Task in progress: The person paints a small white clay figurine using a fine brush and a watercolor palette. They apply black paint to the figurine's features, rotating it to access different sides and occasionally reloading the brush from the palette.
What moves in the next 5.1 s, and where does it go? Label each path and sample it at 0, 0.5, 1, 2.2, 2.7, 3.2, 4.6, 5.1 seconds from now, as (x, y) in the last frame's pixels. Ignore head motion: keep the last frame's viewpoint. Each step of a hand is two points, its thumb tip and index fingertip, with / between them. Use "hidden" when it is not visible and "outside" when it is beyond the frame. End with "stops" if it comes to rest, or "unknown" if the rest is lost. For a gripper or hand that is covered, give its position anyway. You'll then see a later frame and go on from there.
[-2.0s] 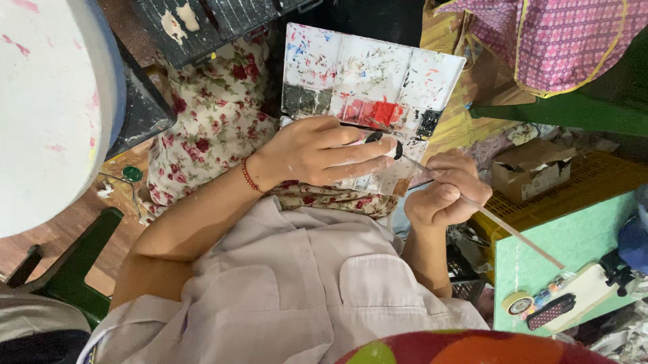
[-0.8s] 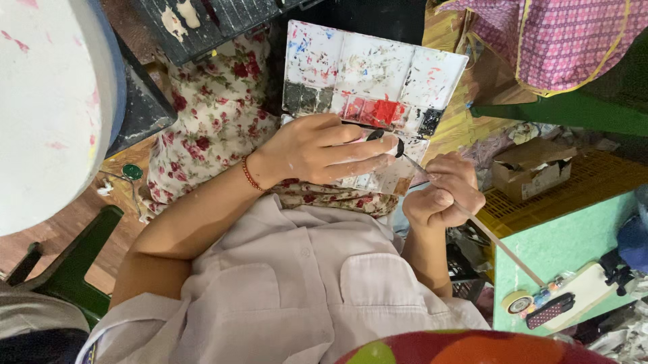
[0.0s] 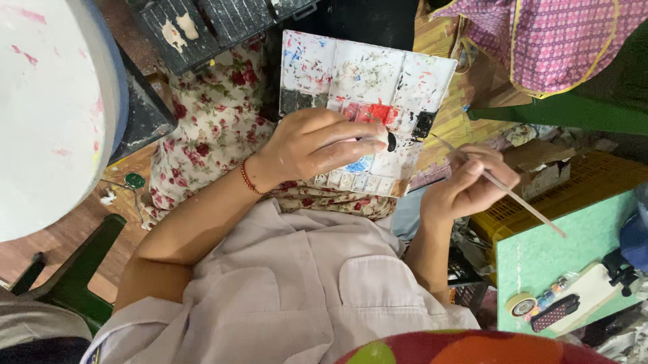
fine paintbrush with pale handle: (496, 183) (458, 177) (474, 183) (443, 220) (440, 219) (437, 215) (440, 219) (495, 199)
left hand: (364, 157)/(376, 145) (361, 155)/(366, 131) (358, 155)/(378, 150) stops
right hand: (479, 165)/(484, 160) (441, 149)/(448, 149) (454, 158)/(459, 157) (423, 193)/(423, 181) (418, 193)/(419, 179) (412, 188)/(424, 175) (419, 193)/(423, 179) (482, 186)/(485, 179)

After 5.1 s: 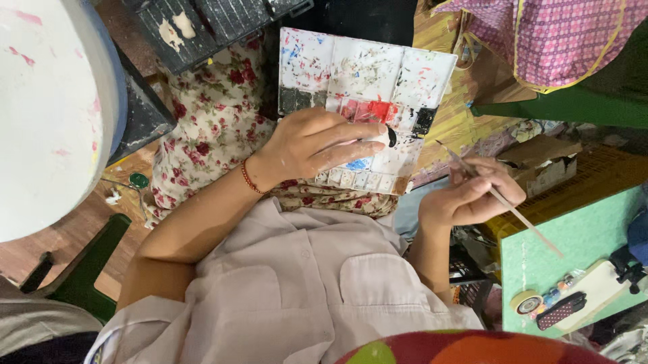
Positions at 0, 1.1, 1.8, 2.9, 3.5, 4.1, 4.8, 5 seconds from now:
small white clay figurine with black markings: (380, 136) (357, 119) (317, 69) (334, 89) (365, 181) (357, 187) (347, 199) (337, 200)
fine paintbrush with pale handle: (498, 196) (452, 172) (427, 88) (378, 6) (369, 79) (367, 80) (362, 83) (354, 105)
small black paint jar: hidden hidden outside (322, 19) (342, 107) (337, 111) (337, 121) (334, 127)
black paint jar lid: hidden hidden outside (333, 13) (340, 106) (334, 111) (332, 125) (326, 137)
left hand: (360, 153)/(380, 144) (357, 134)/(349, 102) (324, 85)/(298, 49) (337, 106)/(324, 59) (347, 190)/(353, 152) (343, 193)/(325, 155) (331, 204)/(310, 159) (324, 206)/(309, 157)
right hand: (484, 182)/(488, 175) (438, 146)/(440, 146) (405, 54)/(399, 45) (339, 39)/outside (357, 124)/(345, 89) (354, 132)/(338, 88) (354, 137)/(336, 95) (363, 145)/(325, 108)

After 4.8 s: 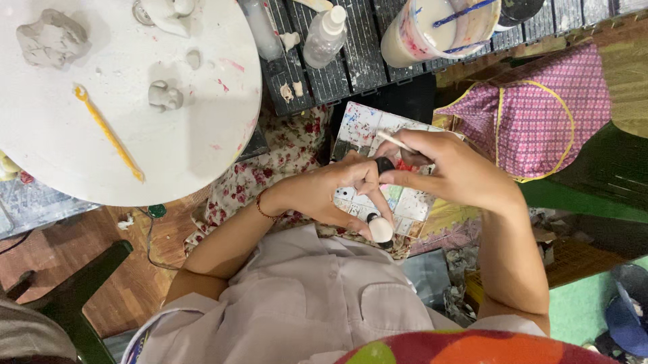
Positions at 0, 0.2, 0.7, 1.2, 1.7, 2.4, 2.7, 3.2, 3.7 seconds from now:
small white clay figurine with black markings: (381, 230) (375, 228) (377, 228) (364, 225) (361, 224) (378, 178) (378, 167) (374, 156) (369, 145)
fine paintbrush with pale handle: (401, 145) (397, 157) (398, 153) (404, 152) (404, 153) (375, 84) (417, 123) (391, 100) (381, 63)
small black paint jar: (380, 168) (380, 171) (377, 169) (373, 170) (372, 169) (354, 136) (356, 134) (369, 102) (372, 74)
black paint jar lid: (385, 166) (386, 170) (382, 167) (376, 168) (376, 166) (360, 71) stops
left hand: (365, 235)/(356, 194) (364, 231)/(356, 191) (362, 238)/(361, 208) (351, 228)/(338, 189) (349, 225)/(336, 189) (371, 194)/(384, 169) (369, 182)/(376, 158) (368, 172)/(364, 155) (367, 155)/(347, 157)
right hand: (390, 182)/(380, 151) (398, 187)/(376, 156) (392, 187)/(375, 152) (392, 190)/(369, 155) (393, 184)/(370, 157) (365, 85)/(371, 69) (375, 139)/(384, 109) (368, 121)/(383, 88) (361, 95)/(377, 57)

